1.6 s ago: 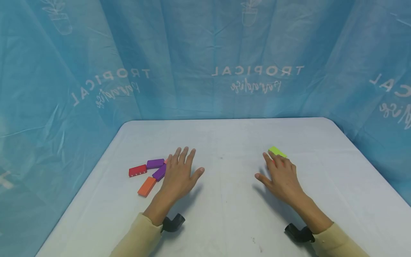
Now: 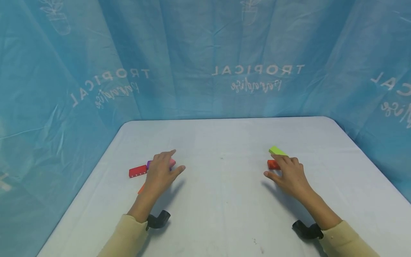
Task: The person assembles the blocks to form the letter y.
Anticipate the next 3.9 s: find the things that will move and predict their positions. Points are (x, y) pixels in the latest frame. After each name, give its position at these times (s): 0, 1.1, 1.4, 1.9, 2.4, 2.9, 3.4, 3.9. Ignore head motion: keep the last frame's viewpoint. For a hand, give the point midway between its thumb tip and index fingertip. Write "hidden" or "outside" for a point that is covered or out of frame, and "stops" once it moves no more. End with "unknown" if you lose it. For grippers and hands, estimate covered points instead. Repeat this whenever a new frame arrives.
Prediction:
left hand: (176, 159) (168, 158) stops
right hand: (264, 164) (269, 162) (270, 163) (270, 163) (271, 163) (272, 164) stops

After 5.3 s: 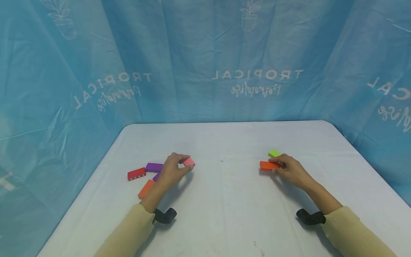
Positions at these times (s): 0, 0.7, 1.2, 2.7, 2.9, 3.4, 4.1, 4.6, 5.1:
small pink block: (189, 163) (202, 166) (208, 169) (220, 175) (221, 176) (223, 177) stops
bright orange block: (269, 166) (261, 165) (255, 165) (242, 169) (242, 170) (238, 172) stops
left hand: (187, 162) (199, 165) (206, 168) (218, 175) stops
right hand: (267, 165) (259, 164) (253, 164) (240, 167) stops

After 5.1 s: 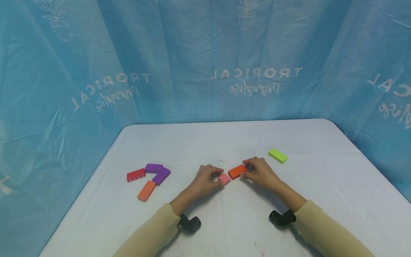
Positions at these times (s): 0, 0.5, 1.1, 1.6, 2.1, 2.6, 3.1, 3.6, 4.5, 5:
left hand: (219, 177) (220, 178) (221, 178) (222, 178) (223, 178) (221, 172) (225, 171) (229, 171) stops
right hand: (237, 169) (237, 169) (235, 168) (233, 167) (232, 166) (238, 162) (250, 158) (263, 155) (276, 153) (277, 155)

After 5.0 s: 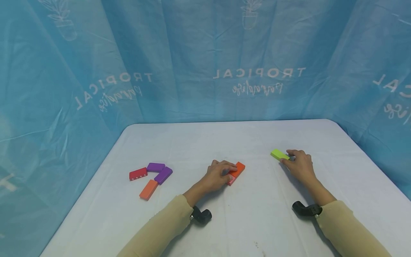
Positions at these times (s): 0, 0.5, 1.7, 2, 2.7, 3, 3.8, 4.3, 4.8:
lime green block: (280, 156) (280, 156) (272, 152) (267, 151) (258, 151) (255, 152) (250, 159) stops
right hand: (280, 155) (279, 157) (271, 151) (266, 151) (257, 150) (254, 151) (248, 157) (249, 157) (253, 154)

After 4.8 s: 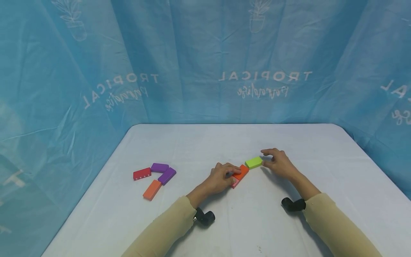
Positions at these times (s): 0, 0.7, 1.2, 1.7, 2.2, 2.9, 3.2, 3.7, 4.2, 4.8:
left hand: (233, 176) (233, 176) (233, 176) (233, 176) (233, 176) (233, 176) (233, 176) (234, 176) (234, 176) (224, 172)
right hand: (257, 157) (256, 158) (253, 159) (252, 159) (250, 158) (248, 158) (247, 158) (249, 156) (249, 156) (247, 159)

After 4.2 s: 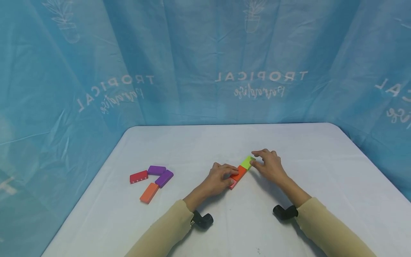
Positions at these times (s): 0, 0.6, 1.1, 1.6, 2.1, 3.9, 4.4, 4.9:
left hand: (231, 177) (221, 174) (213, 170) (207, 172) (202, 173) (158, 177) stops
right hand: (246, 157) (244, 160) (239, 163) (237, 166) (236, 167) unknown

